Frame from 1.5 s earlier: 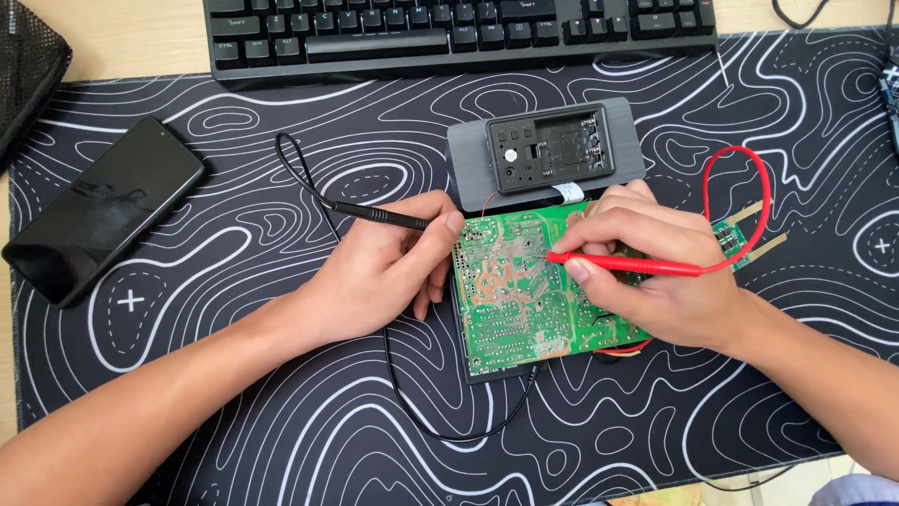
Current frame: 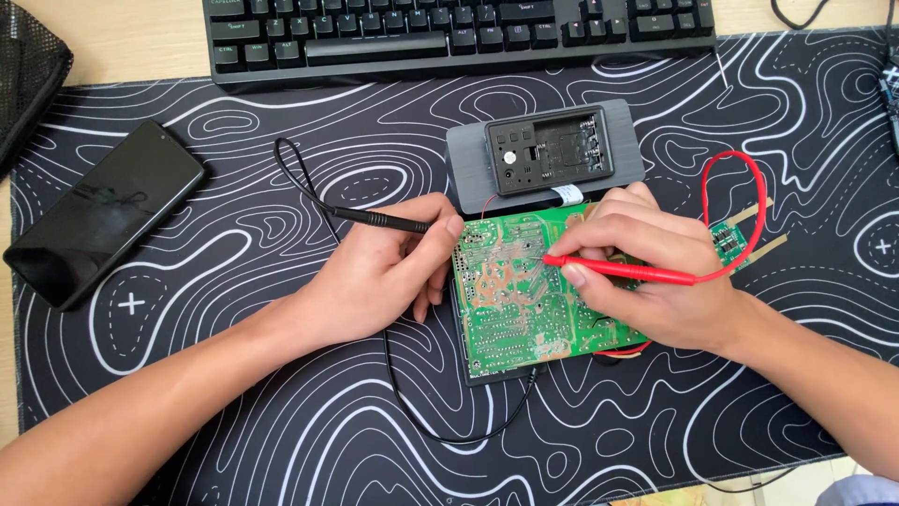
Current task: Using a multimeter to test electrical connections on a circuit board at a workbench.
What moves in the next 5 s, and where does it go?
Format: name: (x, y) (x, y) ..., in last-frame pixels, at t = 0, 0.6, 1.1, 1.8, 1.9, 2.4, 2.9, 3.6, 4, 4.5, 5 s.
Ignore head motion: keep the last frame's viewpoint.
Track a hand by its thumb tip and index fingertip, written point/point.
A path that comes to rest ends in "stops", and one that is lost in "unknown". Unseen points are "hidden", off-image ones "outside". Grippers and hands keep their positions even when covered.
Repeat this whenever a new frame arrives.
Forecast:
left hand: (457, 224)/(443, 263) (458, 224)/(441, 263) (458, 224)/(441, 263) (449, 208)/(437, 283) (451, 212)/(436, 282) (455, 212)/(443, 271) stops
right hand: (564, 270)/(555, 256) (565, 270)/(556, 258) (564, 272)/(557, 257) (564, 273)/(555, 259) (563, 272)/(555, 257) (559, 275)/(548, 251) (562, 261)/(547, 240) (572, 249)/(558, 232) (568, 262)/(550, 238) (566, 262)/(548, 239) (569, 249)/(553, 229)

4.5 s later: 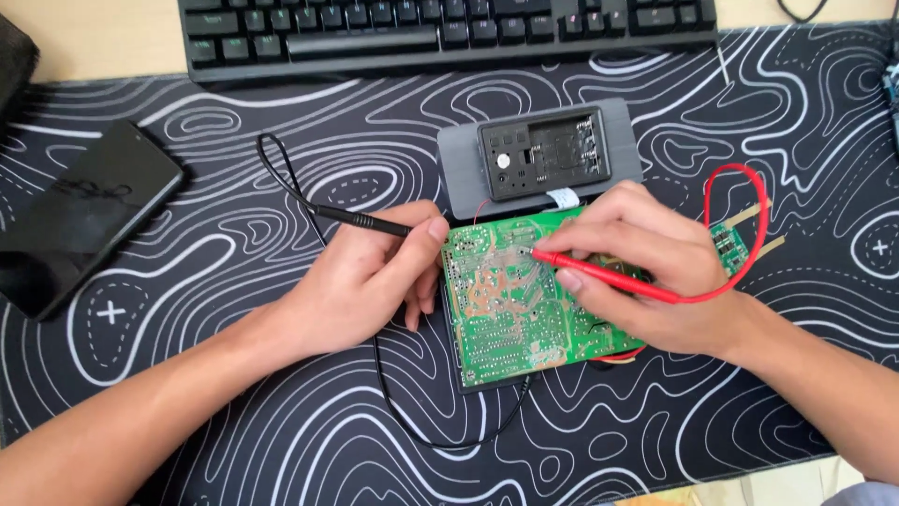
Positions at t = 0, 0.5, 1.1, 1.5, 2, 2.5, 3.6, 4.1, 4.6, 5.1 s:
red multimeter probe: (603, 274) (608, 267) (612, 265) (625, 258) (610, 275) (599, 302) (590, 306) stops
right hand: (560, 271)/(542, 246) (564, 258)/(547, 236) (566, 251)/(555, 231) (582, 241)/(567, 220) (569, 263)/(558, 241) (571, 292)/(556, 256) (592, 285)/(547, 271) (584, 282)/(552, 272) (581, 283)/(552, 272) (576, 278)/(550, 271)

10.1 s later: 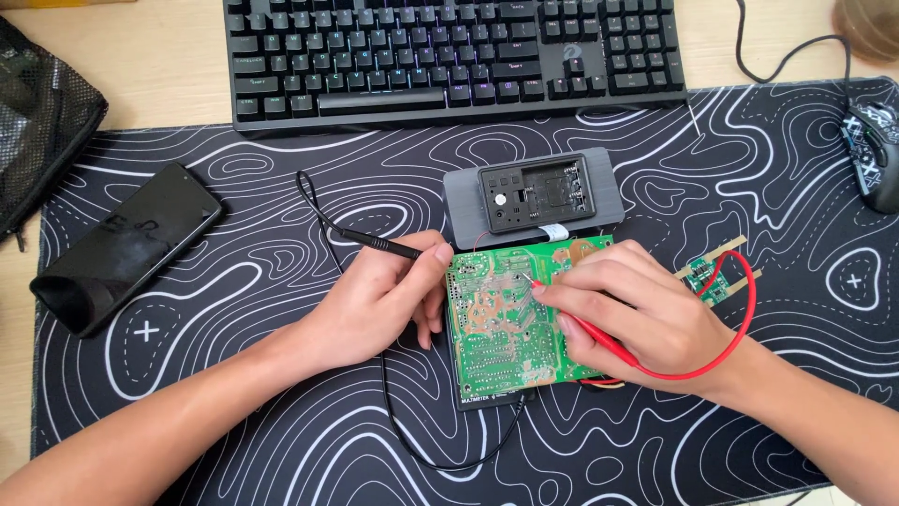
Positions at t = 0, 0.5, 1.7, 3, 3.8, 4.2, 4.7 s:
red multimeter probe: (583, 323) (583, 325) (610, 275) stops
right hand: (560, 312)/(539, 295) (562, 317)/(541, 300) (582, 281)/(569, 274) (581, 275)/(566, 263) stops

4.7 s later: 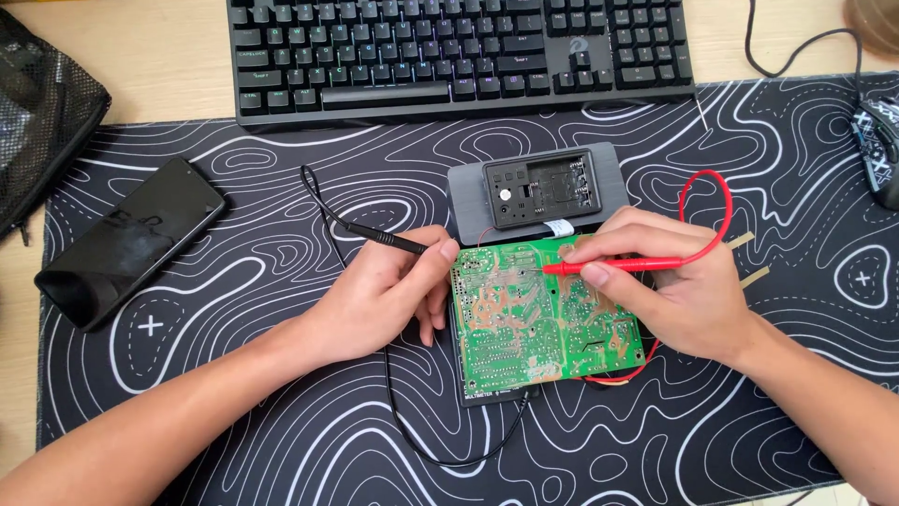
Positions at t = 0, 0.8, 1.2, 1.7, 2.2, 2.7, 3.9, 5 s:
red multimeter probe: (614, 266) (628, 261) (634, 251) (622, 272) (620, 276) (602, 306) (575, 324) (570, 325)
right hand: (587, 268)/(572, 261) (600, 258)/(586, 254) (605, 246)/(593, 245) (592, 268)/(580, 266) (587, 278)/(580, 265) (574, 289)/(565, 286) (556, 341)/(550, 305) (549, 343)/(548, 303)

